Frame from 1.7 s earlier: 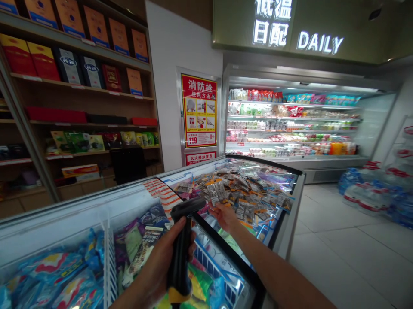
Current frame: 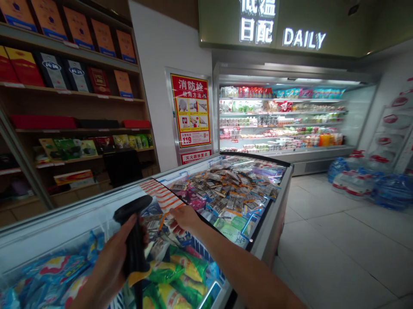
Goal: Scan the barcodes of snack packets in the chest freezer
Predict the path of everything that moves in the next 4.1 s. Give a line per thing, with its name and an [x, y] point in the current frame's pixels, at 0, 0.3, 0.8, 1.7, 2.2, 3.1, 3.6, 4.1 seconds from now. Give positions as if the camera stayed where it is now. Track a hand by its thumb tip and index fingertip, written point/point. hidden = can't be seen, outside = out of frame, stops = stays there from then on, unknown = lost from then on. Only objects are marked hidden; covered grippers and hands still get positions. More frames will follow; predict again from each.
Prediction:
black and yellow barcode scanner: [199, 208] [208, 203] [229, 197] [218, 210] [220, 207] [248, 200] [250, 204] [245, 205]
orange-edged clear snack packet: [155, 225] [110, 256] stops
orange-edged dark snack packet: hidden hidden hidden [192, 187] [191, 186] [138, 219] [132, 220] [132, 220]
right hand: [166, 213]/[167, 219] [205, 200]/[203, 205] [229, 187]/[227, 193] [218, 195]/[211, 204] [222, 194]/[217, 203] [252, 195]/[245, 197] [254, 198]/[248, 201] [251, 199]/[242, 199]

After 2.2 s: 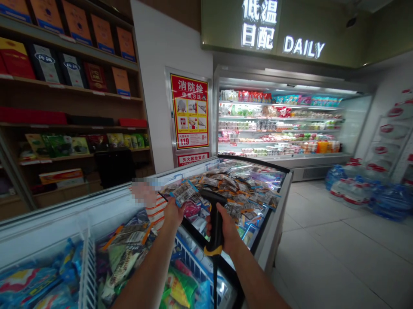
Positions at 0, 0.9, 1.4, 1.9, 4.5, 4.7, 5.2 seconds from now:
black and yellow barcode scanner: [215, 219] [246, 211] [248, 216] [243, 217] [240, 214] [238, 217] [237, 219]
orange-edged dark snack packet: [184, 192] [119, 230] [111, 231] stops
left hand: [174, 198]/[177, 190] [136, 227]/[129, 224] [154, 214]/[145, 208] [220, 213]/[218, 210] unknown
right hand: [218, 203]/[211, 213] [251, 206]/[243, 207] [253, 209]/[246, 212] [249, 210]/[240, 210] [241, 206]/[236, 209] [238, 209]/[233, 215] [238, 209]/[230, 213]

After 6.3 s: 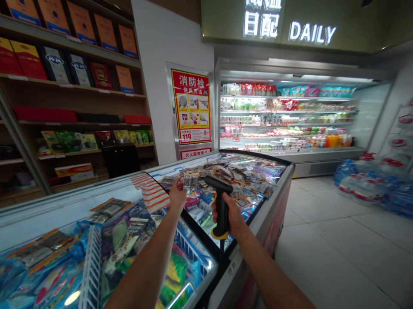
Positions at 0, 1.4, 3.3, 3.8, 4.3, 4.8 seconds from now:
brown snack packet with white label: [190, 181] [110, 214] [113, 213] stops
silver-backed snack packet: hidden hidden [189, 188] [190, 186] [175, 186] [125, 210]
left hand: [185, 190]/[181, 177] [119, 207]/[112, 204] [189, 196]/[186, 190] [188, 196]/[186, 189] [171, 195]/[169, 188] [115, 226]/[118, 222]

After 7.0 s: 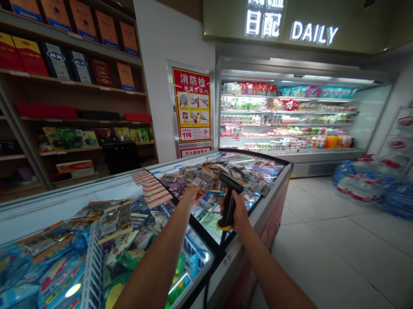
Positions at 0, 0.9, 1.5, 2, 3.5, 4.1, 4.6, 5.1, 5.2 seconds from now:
small orange and silver snack packet: [202, 182] [194, 183] [158, 199] [143, 208] [153, 205] stops
clear snack packet with white label: hidden hidden hidden hidden [208, 186] [203, 184] [169, 189] [105, 225] [105, 227]
left hand: [202, 186]/[200, 184] [196, 190]/[193, 189] [155, 206]/[149, 197] [172, 208]/[175, 204] [207, 193]/[203, 188] [200, 197]/[199, 189] [163, 199]/[163, 191] [146, 204]/[144, 199] [150, 205]/[149, 197]

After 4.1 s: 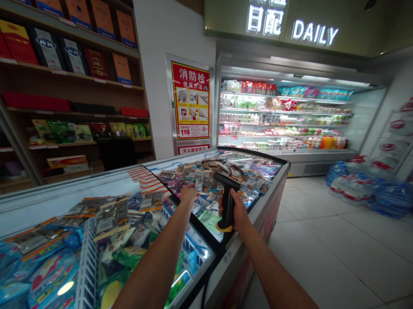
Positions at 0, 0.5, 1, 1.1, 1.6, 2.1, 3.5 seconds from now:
black and yellow barcode scanner: [226, 200] [226, 199] [233, 197] [234, 197] [243, 196] [243, 198] [232, 200]
clear snack packet with white label: [203, 181] [168, 185] [101, 221] [101, 223] [97, 229] stops
left hand: [199, 194]/[198, 186] [162, 196]/[162, 188] [144, 201]/[142, 195] [148, 202]/[147, 193] [148, 199]/[152, 192] [215, 197]/[211, 192] [201, 187]/[189, 174]
right hand: [231, 189]/[223, 193] [230, 187]/[222, 191] [238, 187]/[229, 189] [239, 188]/[229, 189] [248, 188]/[239, 190] [249, 189]/[240, 193] [237, 190]/[227, 191]

